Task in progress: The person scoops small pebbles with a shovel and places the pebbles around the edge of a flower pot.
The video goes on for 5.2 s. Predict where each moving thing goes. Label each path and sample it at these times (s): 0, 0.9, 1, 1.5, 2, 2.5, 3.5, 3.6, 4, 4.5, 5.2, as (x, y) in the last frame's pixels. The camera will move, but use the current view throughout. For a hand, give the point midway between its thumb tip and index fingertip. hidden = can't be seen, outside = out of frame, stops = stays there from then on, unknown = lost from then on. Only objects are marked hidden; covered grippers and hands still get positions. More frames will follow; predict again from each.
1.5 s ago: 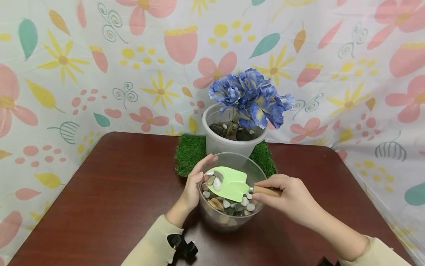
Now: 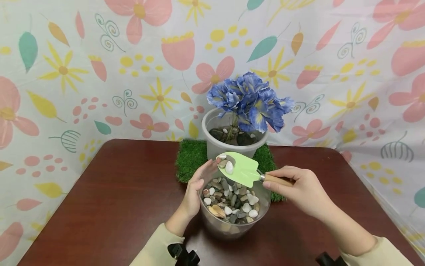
green garden shovel with wooden handle: (250, 172) (246, 166) (246, 165) (249, 159) (253, 150) (256, 144) (255, 143) (255, 143) (255, 143) (255, 141) (255, 137)
small scoop of white, gray and reddish pebbles: (226, 163) (223, 155) (223, 154) (228, 150) (233, 139) (236, 134) (236, 131) (235, 131) (235, 131) (238, 131) hidden
right hand: (272, 181) (268, 173) (267, 172) (270, 167) (273, 158) (276, 152) (274, 149) (274, 149) (273, 148) (274, 147) (276, 145)

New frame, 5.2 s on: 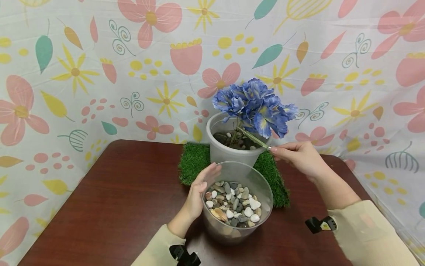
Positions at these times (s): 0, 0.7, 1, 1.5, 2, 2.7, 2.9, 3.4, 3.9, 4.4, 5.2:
green garden shovel with wooden handle: (259, 142) (260, 142) (259, 144) (257, 149) (255, 151) (256, 155) (256, 157) (248, 174) (250, 180) stops
right hand: (279, 150) (280, 151) (280, 154) (279, 159) (280, 162) (285, 168) (287, 168) (286, 171) (287, 172) (287, 175) (276, 181)

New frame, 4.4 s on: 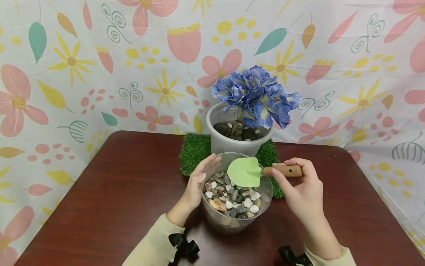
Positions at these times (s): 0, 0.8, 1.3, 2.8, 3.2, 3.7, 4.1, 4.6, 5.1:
green garden shovel with wooden handle: (252, 172) (249, 173) (244, 175) (245, 173) (244, 176) (241, 177) (241, 176) (235, 184) (233, 185)
right hand: (287, 168) (276, 174) (266, 182) (263, 176) (262, 177) (262, 182) (262, 182) (259, 191) (258, 196)

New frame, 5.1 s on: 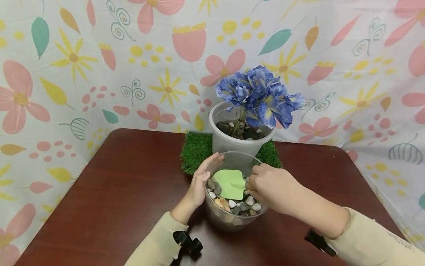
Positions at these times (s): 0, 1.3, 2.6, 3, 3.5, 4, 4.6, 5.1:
green garden shovel with wooden handle: (237, 184) (242, 198) (246, 197) (246, 197) (248, 196) (248, 194) (249, 189) (252, 184)
small scoop of orange and gray pebbles: hidden hidden (223, 202) (224, 201) (225, 198) (225, 194) (228, 185) (231, 178)
right hand: (262, 195) (273, 199) (274, 203) (274, 203) (272, 201) (273, 198) (274, 195) (278, 191)

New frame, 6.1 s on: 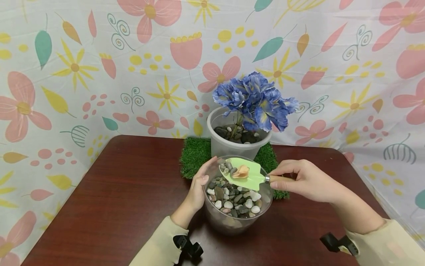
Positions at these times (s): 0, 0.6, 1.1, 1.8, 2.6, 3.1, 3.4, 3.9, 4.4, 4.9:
green garden shovel with wooden handle: (252, 176) (254, 171) (255, 165) (257, 156) (259, 149) (259, 146) (258, 145) (258, 142) (259, 140) (259, 138)
small scoop of orange and gray pebbles: (235, 171) (237, 164) (240, 157) (241, 150) (242, 142) (243, 138) (243, 136) (243, 134) (245, 132) (248, 130)
right hand: (278, 182) (278, 177) (279, 171) (281, 163) (281, 156) (281, 153) (280, 152) (279, 149) (279, 147) (278, 144)

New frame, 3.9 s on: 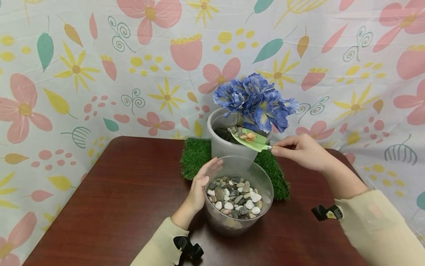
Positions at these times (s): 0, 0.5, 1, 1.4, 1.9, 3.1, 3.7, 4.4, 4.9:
green garden shovel with wooden handle: (258, 143) (259, 141) (259, 139) (259, 138) (258, 138) (258, 139) (256, 142) (253, 141) (249, 147)
small scoop of orange and gray pebbles: (243, 134) (245, 133) (248, 131) (249, 130) (252, 129) hidden hidden hidden hidden

